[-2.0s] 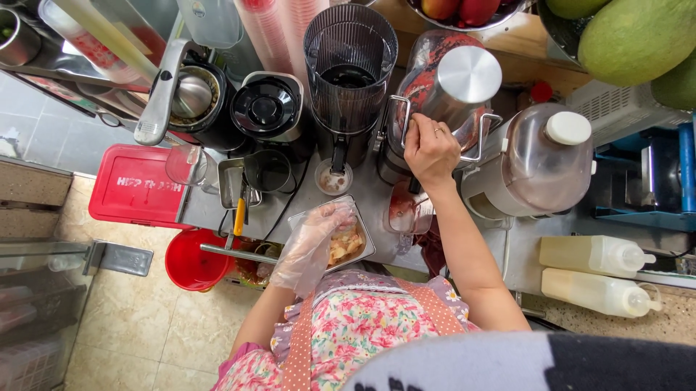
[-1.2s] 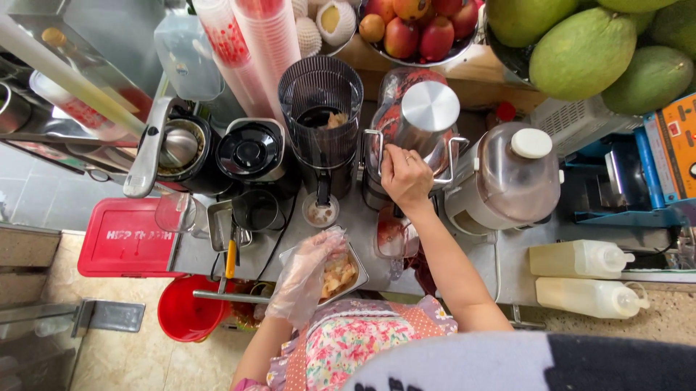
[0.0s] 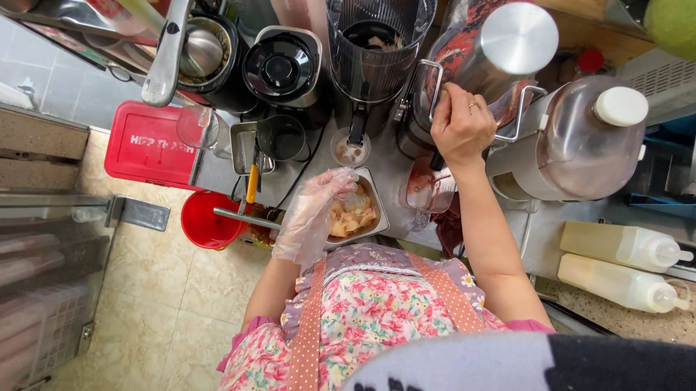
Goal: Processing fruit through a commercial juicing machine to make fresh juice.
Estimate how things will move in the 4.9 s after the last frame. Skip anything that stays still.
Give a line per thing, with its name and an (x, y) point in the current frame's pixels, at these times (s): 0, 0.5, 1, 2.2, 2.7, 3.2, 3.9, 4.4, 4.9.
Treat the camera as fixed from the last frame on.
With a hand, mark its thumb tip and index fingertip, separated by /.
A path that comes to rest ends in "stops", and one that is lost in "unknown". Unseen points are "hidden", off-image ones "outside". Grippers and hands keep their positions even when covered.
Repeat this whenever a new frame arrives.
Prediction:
left hand: (343, 180)/(351, 176) (331, 175)/(337, 169) (332, 176)/(340, 170) (320, 166)/(325, 159) (312, 169)/(316, 160) (352, 192)/(354, 180) (368, 218)/(361, 206) (367, 223)/(360, 223) (366, 224)/(360, 223)
right hand: (447, 90)/(447, 84) (447, 90)/(449, 84) (446, 91)/(448, 84) (448, 93)/(448, 87) (452, 91)/(447, 80) (390, 195)/(385, 189) (381, 229)/(382, 227) (381, 226)/(380, 221) (381, 226)/(379, 219)

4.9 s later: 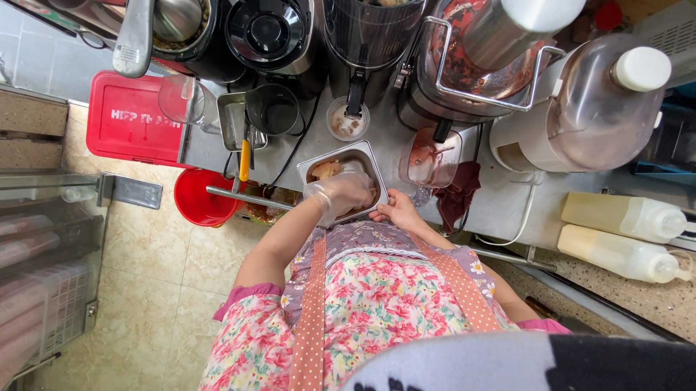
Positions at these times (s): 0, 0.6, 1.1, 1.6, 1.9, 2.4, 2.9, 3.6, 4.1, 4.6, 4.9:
handful of peeled pomelo pieces: hidden hidden (343, 177) (331, 177) (325, 173) (319, 144) (315, 37) outside (404, 9) stops
left hand: (363, 202)/(357, 202) (358, 198)/(361, 194) (347, 183)/(349, 184) (336, 179)/(332, 177) (322, 176)/(317, 168) (309, 158)/(307, 149) (299, 57)/(302, 46) outside outside outside outside
right hand: (379, 204)/(377, 197) (378, 200)/(376, 194) (382, 204)/(379, 195) (395, 180)/(389, 166) (453, 76)/(449, 65) (440, 66)/(439, 57) (447, 69)/(447, 62) (448, 71)/(449, 61) (447, 69)/(448, 56) (459, 66)/(460, 53) (467, 86)/(469, 71)

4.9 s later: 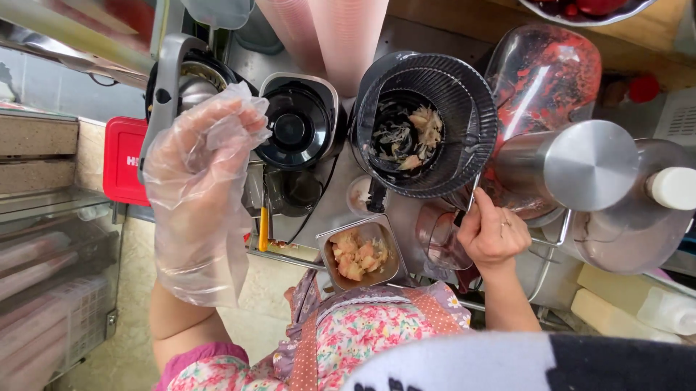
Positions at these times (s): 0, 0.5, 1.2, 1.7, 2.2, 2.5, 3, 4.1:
left hand: (247, 142)/(239, 116) (440, 169)/(453, 160) (491, 129)/(500, 127) (458, 173)/(469, 170) (443, 178)/(451, 169) (423, 190)/(434, 185) (418, 210)/(424, 208) (431, 157)/(434, 153)
right hand: (479, 198)/(481, 186) (488, 219)/(495, 206) (482, 225)/(489, 213) (481, 224)/(488, 213) (479, 228)/(487, 215) (479, 228)/(488, 216) (479, 228)/(486, 218) (484, 234)/(490, 224)

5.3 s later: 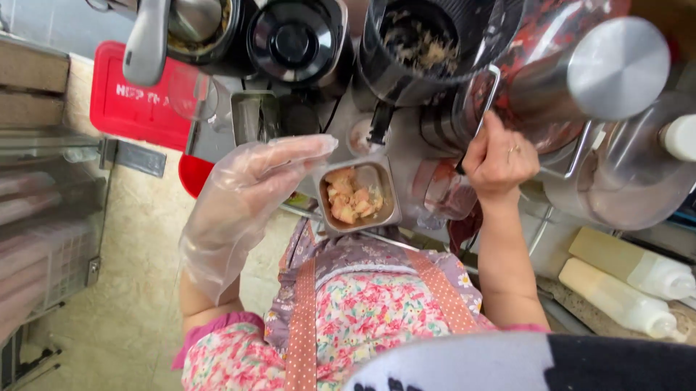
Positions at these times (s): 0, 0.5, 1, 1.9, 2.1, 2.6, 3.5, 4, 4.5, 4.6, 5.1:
square stainless steel fruit pan: (357, 195) (357, 195) (357, 195) (385, 183) (382, 186) (380, 193) (373, 205) (369, 217) (377, 238) stops
handful of peeled pomelo pieces: hidden hidden hidden hidden hidden hidden hidden hidden (379, 179) (376, 180) (366, 186)
left hand: (298, 173)/(320, 139) (306, 208)/(316, 187) (371, 194)/(382, 182) (381, 186)/(379, 182) (380, 188)/(384, 181) (382, 195)/(382, 191) (376, 211)/(374, 209) (375, 198)/(377, 197) (377, 188)/(384, 183) (375, 188)/(380, 180) (371, 199)/(370, 194)
right hand: (490, 116)/(493, 105) (457, 163)/(460, 152) (401, 218)/(405, 215) (408, 202)/(403, 204) (406, 200)/(401, 203) (397, 204)/(399, 202) (393, 199)/(395, 200) (392, 199)/(392, 198) (392, 206)/(394, 203) (393, 214)/(395, 212) (488, 167)/(499, 156)

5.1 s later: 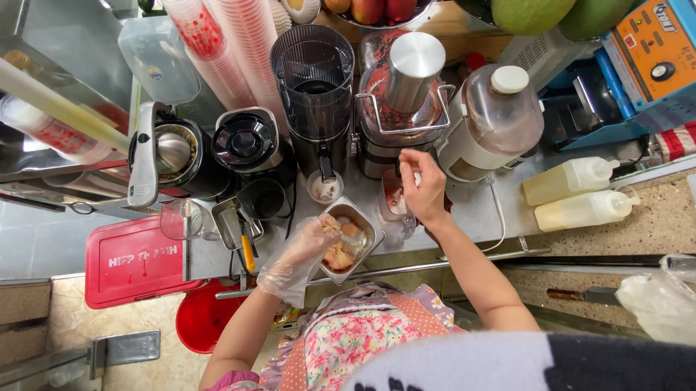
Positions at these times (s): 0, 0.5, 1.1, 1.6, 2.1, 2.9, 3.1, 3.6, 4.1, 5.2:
handful of peeled pomelo pieces: (329, 226) (325, 230) (314, 216) (298, 84) (317, 37) hidden hidden hidden hidden (329, 86)
left hand: (338, 233)/(336, 232) (337, 235)/(335, 236) (321, 216)/(328, 215) (306, 80)/(311, 73) (318, 38)/(318, 42) (319, 70)/(317, 70) (335, 67)/(325, 76) (326, 60)/(329, 63) (299, 60)/(301, 43) (226, 137)/(232, 129)
right hand: (401, 164)/(404, 153) (391, 125)/(393, 120) (391, 124)/(391, 122) (389, 125)/(390, 123) (386, 126)/(387, 123) (385, 129)/(386, 124) (386, 128)/(388, 123) (385, 128)/(387, 123) (383, 129)/(384, 124) (406, 152)/(408, 143)

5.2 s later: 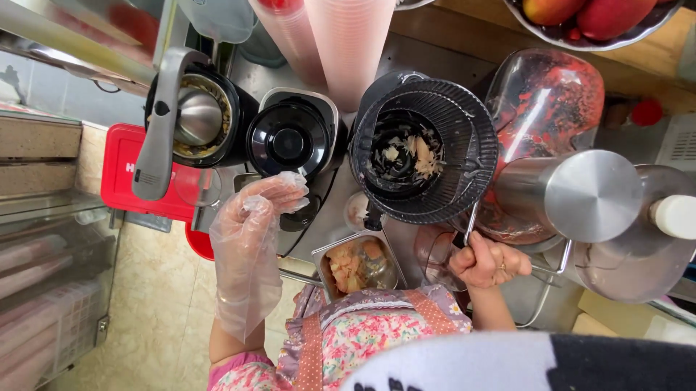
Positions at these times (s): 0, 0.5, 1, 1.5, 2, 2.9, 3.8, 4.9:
left hand: (268, 204)/(280, 180) (273, 177)/(287, 167) (281, 177)/(294, 166) (297, 189)/(310, 176) (293, 188)/(309, 176) (446, 204)/(456, 190) (413, 205)/(412, 193) (405, 193)/(414, 190)
right hand: (469, 247)/(476, 236) (464, 259)/(478, 263) (476, 269)/(488, 272) (462, 260)/(480, 265) (464, 263)/(478, 265) (471, 260)/(477, 265) (473, 263)/(473, 265) (467, 235)/(463, 239)

